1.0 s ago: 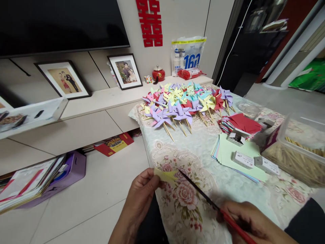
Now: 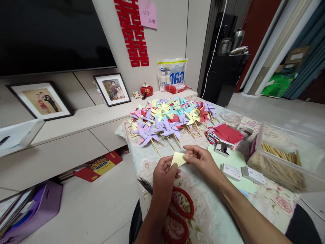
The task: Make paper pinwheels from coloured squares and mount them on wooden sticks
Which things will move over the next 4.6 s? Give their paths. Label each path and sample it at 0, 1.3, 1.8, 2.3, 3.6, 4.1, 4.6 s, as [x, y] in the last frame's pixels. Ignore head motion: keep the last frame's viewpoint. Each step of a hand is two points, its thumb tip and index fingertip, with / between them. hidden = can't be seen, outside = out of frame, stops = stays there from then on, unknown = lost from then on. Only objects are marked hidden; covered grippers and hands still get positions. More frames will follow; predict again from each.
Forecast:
yellow paper square: [178, 159] [179, 165] [179, 165] [185, 166] [179, 166] [179, 163] [186, 154]
left hand: [180, 163]/[176, 159] [178, 162]/[177, 166] [178, 162]/[179, 165] [173, 158]/[182, 160] unknown
right hand: [184, 156]/[183, 149] [185, 159]/[181, 157] [185, 160]/[180, 156] [185, 163]/[180, 151] [186, 164]/[183, 148] [189, 159]/[188, 142] [194, 150]/[196, 139]

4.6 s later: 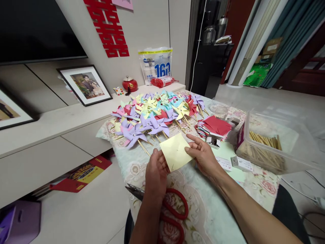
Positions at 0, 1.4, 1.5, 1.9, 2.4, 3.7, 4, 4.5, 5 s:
yellow paper square: [176, 152] [167, 152] [167, 152] [174, 155] [179, 146] [170, 150] [171, 150] [172, 151] [173, 152]
left hand: [159, 147]/[170, 146] [170, 150]/[166, 144] [171, 150]/[167, 144] [180, 154]/[175, 146] [168, 151]/[166, 148] [167, 152]/[166, 148] [168, 152]/[166, 149] [171, 153]/[169, 149] [173, 153]/[172, 151]
right hand: [184, 148]/[186, 134] [190, 140]/[183, 140] [190, 140]/[183, 141] [180, 156]/[177, 147] [184, 147]/[183, 143] [176, 159]/[174, 160] [177, 158]/[178, 161] [180, 156]/[182, 161] [181, 156]/[183, 161]

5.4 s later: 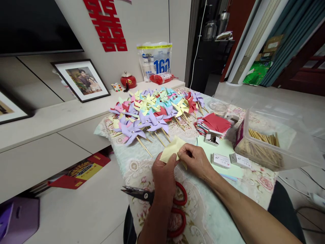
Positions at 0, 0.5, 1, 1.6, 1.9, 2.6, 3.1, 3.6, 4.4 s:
yellow paper square: [173, 150] [177, 154] [179, 158] [181, 154] [179, 154] [164, 149] [166, 150] [170, 152] [172, 154]
left hand: [177, 152]/[173, 148] [176, 152]/[171, 147] [177, 156]/[175, 147] [179, 151]/[176, 145] [185, 155]/[181, 148] [167, 147]/[163, 145] [169, 150]/[166, 145] [174, 154]/[172, 149] [178, 156]/[176, 153]
right hand: [180, 153]/[181, 158] [187, 141]/[188, 131] [180, 154]/[180, 136] [182, 152]/[183, 132] [180, 153]/[181, 133] [180, 154]/[175, 155] [177, 159]/[171, 160] [176, 159]/[177, 161] [177, 160]/[180, 163]

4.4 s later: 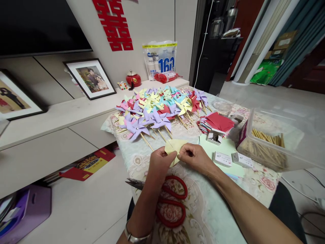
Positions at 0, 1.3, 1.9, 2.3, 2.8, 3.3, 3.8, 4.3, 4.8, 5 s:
yellow paper square: [174, 150] [177, 159] [178, 161] [179, 161] [181, 150] [177, 150] [166, 148] [169, 149] stops
left hand: [179, 153]/[178, 149] [177, 161]/[176, 162] [177, 163]/[182, 157] [179, 162]/[180, 158] [183, 151]/[182, 145] [177, 150]/[176, 147] [170, 146]/[168, 147] [175, 151]/[174, 149] stops
right hand: [179, 156]/[182, 159] [178, 159]/[174, 139] [179, 162]/[174, 139] [180, 162]/[175, 138] [181, 150]/[184, 129] [181, 149]/[183, 131] [179, 154]/[173, 153] [176, 156]/[176, 159] [175, 158]/[176, 162] [176, 157]/[178, 161]

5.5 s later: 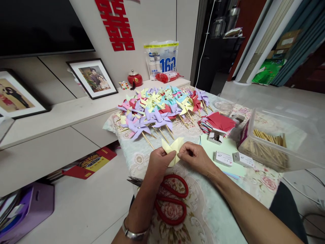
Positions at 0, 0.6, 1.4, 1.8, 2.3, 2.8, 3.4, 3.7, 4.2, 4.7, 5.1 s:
yellow paper square: [173, 150] [173, 152] [172, 152] [173, 153] [173, 153] [173, 152] [177, 161] [178, 162] [179, 158] [180, 151] [176, 152]
left hand: [179, 152]/[178, 150] [179, 153]/[178, 151] [178, 152]/[177, 151] [180, 154]/[177, 153] [179, 154]/[178, 153] [175, 153]/[175, 153] [174, 163]/[173, 164] [174, 164]/[180, 163] [179, 152]/[177, 153] [183, 151]/[182, 148] [179, 151]/[178, 148]
right hand: [179, 155]/[181, 158] [179, 155]/[182, 159] [180, 155]/[182, 158] [181, 155]/[182, 158] [181, 155]/[182, 159] [183, 147]/[182, 145] [179, 162]/[174, 142] [180, 163]/[174, 143] [181, 159]/[176, 137] [181, 151]/[182, 132] [181, 150]/[180, 136]

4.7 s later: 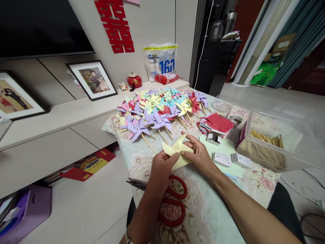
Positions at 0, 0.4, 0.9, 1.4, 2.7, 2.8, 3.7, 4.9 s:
yellow paper square: [179, 152] [175, 153] [166, 151] [170, 152] [171, 155] [171, 155] [171, 157] [170, 137]
left hand: [182, 152]/[181, 149] [178, 152]/[176, 149] [170, 150]/[169, 149] [175, 152]/[175, 152] [179, 154]/[178, 154] [179, 155]/[178, 154] [179, 159]/[178, 158] [174, 138]/[171, 137]
right hand: [180, 152]/[181, 133] [180, 151]/[178, 137] [178, 156]/[173, 155] [175, 158]/[176, 160] [177, 155]/[180, 159] [177, 155]/[181, 159] [179, 159]/[181, 161] [190, 139]/[189, 138]

